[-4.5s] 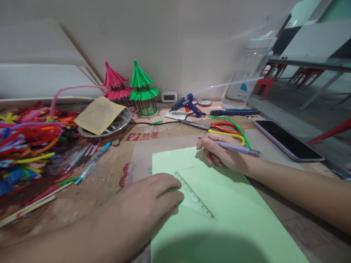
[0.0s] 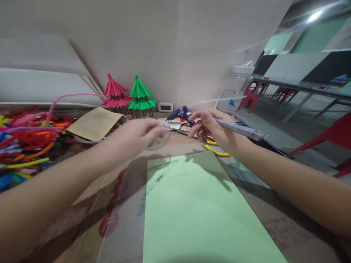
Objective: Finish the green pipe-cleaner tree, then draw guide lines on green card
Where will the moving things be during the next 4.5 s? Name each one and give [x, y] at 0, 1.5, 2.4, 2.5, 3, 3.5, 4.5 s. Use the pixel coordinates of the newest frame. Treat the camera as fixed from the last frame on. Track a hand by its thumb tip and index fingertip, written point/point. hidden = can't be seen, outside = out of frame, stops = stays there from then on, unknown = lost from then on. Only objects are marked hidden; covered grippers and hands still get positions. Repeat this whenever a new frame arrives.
purple pen: [237, 128] [228, 177] [208, 180] [208, 179] [211, 180] [221, 172] [213, 182]
clear semicircular protractor: hidden [180, 164] [182, 168] [183, 168] [184, 171] [188, 180] [184, 169]
right hand: [196, 113]/[192, 123] [201, 161]/[209, 159] [193, 173]/[194, 168] [193, 173]/[193, 167] [193, 165]/[195, 160] [192, 164]/[201, 159] [196, 173]/[196, 171]

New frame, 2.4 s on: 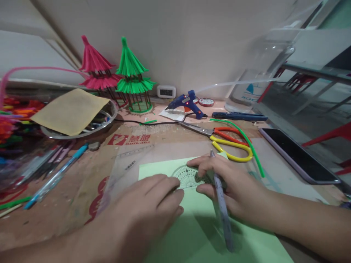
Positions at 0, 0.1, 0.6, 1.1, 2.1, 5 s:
purple pen: [222, 201] [222, 198] [228, 204] [246, 197] [229, 204] [231, 207]
clear semicircular protractor: [185, 178] [186, 178] [188, 184] [195, 202] [188, 179] [186, 177]
right hand: [200, 186]/[202, 180] [199, 186]/[201, 179] [202, 178]/[204, 171] [202, 182]/[213, 169] [204, 186]/[204, 184] [205, 184]/[203, 185]

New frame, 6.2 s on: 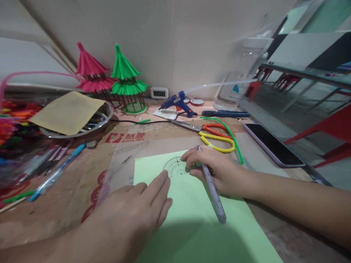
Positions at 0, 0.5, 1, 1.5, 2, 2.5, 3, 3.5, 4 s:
left hand: [159, 202]/[168, 188] [167, 198]/[167, 183] [160, 197]/[165, 189] [165, 199]/[170, 183] [161, 195]/[167, 182] [158, 206]/[174, 186] unknown

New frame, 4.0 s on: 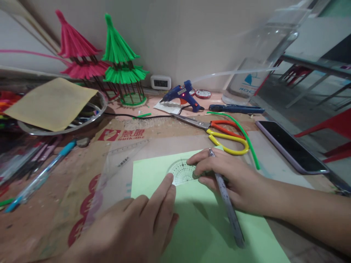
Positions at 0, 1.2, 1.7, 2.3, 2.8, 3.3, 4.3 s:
purple pen: [227, 199] [227, 199] [228, 199] [228, 200] [235, 142] [202, 139] [202, 140]
left hand: [169, 215]/[177, 196] [168, 217]/[175, 195] [164, 222]/[177, 204] [173, 225]/[176, 205] [178, 225]/[176, 202] [175, 215]/[173, 195] [174, 215]/[172, 192]
right hand: [204, 179]/[197, 179] [205, 179]/[198, 180] [204, 178]/[198, 180] [203, 181]/[197, 181] [164, 159]/[162, 170] [164, 158]/[178, 160] [164, 159]/[176, 162]

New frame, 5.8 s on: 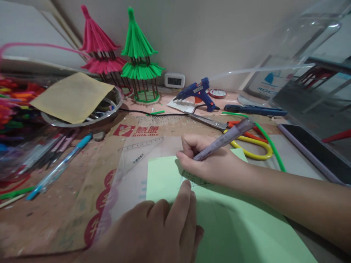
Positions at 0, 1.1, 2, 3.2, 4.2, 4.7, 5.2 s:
purple pen: [222, 142] [223, 139] [338, 236] [283, 233] [233, 183] [236, 178] [244, 186]
clear triangle ruler: [138, 153] [138, 153] [138, 153] [138, 153] [135, 148] [208, 201] [201, 197]
clear semicircular protractor: [195, 176] [195, 176] [202, 177] [204, 179] [209, 139] [211, 137] [211, 137]
left hand: [192, 217]/[190, 193] [190, 220]/[190, 194] [193, 213]/[188, 195] [176, 190]/[176, 177] [140, 158]/[138, 146] [197, 184]/[206, 171] [182, 212]/[198, 193]
right hand: [180, 158]/[195, 160] [180, 156]/[196, 159] [241, 192]/[208, 180] [215, 199]/[200, 183] [210, 162]/[203, 149] [211, 157]/[204, 144] [214, 157]/[208, 147]

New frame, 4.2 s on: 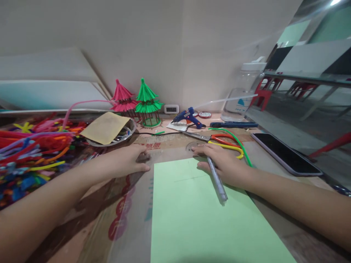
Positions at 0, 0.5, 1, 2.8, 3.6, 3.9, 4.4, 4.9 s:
purple pen: [216, 178] [218, 174] [220, 177] [217, 194] stops
clear triangle ruler: [146, 157] [192, 184] [190, 185] [186, 179] stops
left hand: [150, 164]/[147, 157] [186, 176]/[193, 168] [178, 198]/[190, 186] [165, 199]/[177, 180] [162, 198]/[176, 182] unknown
right hand: [198, 164]/[193, 156] [198, 160]/[194, 152] [199, 160]/[195, 153] [202, 190]/[203, 183] stops

